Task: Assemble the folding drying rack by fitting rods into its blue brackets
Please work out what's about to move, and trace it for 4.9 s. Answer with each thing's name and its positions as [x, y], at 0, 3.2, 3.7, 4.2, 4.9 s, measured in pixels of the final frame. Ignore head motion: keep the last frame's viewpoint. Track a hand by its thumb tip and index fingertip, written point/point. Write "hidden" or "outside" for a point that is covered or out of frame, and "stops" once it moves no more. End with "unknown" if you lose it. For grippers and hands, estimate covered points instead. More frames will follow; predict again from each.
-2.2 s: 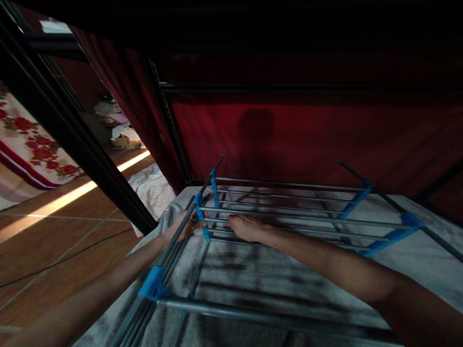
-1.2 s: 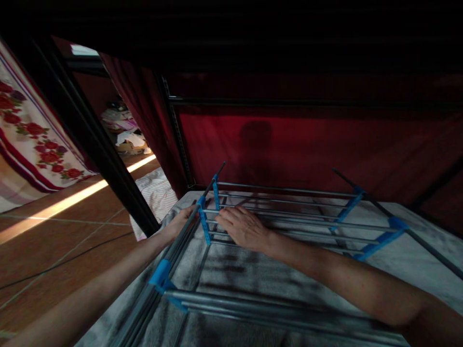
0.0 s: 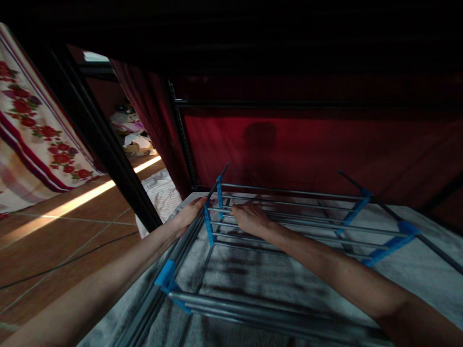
metal drying rack with blue brackets: [287, 248] [291, 250] [303, 247] [302, 243] [305, 247]
right hand: [234, 215]/[232, 215] [374, 201]/[357, 190] [439, 226]/[418, 226] [402, 217]/[388, 220] [398, 219]/[391, 223]

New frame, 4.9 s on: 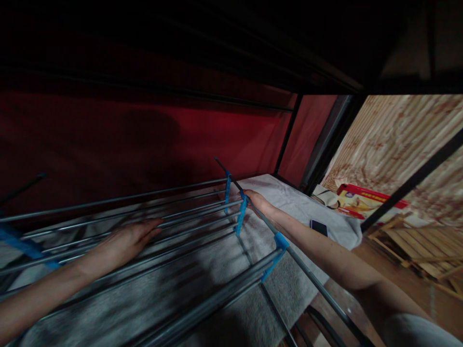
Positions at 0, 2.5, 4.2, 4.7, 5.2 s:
metal drying rack with blue brackets: [170, 256] [156, 280] [143, 282] [149, 278] [134, 302]
left hand: [158, 231]/[164, 223] outside outside unknown
right hand: [242, 194]/[239, 198] [233, 209]/[229, 212] [238, 186]/[237, 198] [237, 185]/[236, 195] [200, 209]/[196, 201]

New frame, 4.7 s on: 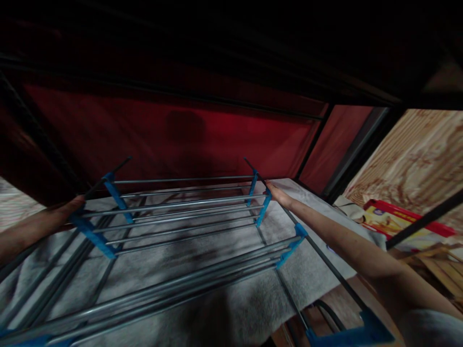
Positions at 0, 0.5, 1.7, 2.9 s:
metal drying rack with blue brackets: [194, 239] [192, 247] [189, 263] [190, 264]
right hand: [266, 180]/[262, 189] [240, 192]/[235, 187] [156, 290]/[159, 289] [156, 291]/[160, 287]

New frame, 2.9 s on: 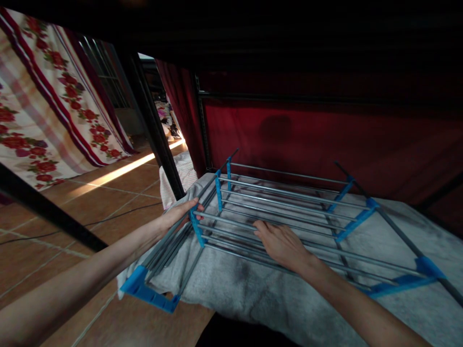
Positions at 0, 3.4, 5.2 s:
metal drying rack with blue brackets: [279, 229] [292, 216] [290, 222]
right hand: [258, 234]/[257, 234] [410, 265]/[406, 250] [414, 263]/[402, 254]

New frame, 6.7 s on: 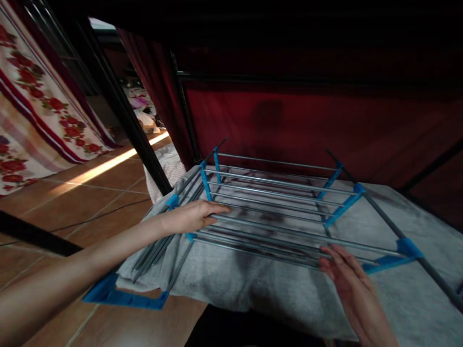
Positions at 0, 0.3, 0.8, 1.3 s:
left hand: [219, 221]/[232, 214] [203, 200]/[210, 190] [183, 191]/[190, 202] [183, 191]/[188, 204]
right hand: [338, 259]/[336, 249] [318, 243]/[316, 240] stops

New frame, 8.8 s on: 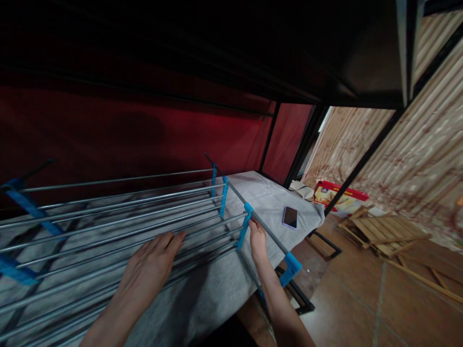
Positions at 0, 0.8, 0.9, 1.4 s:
left hand: [172, 249]/[184, 236] [162, 253]/[184, 237] stops

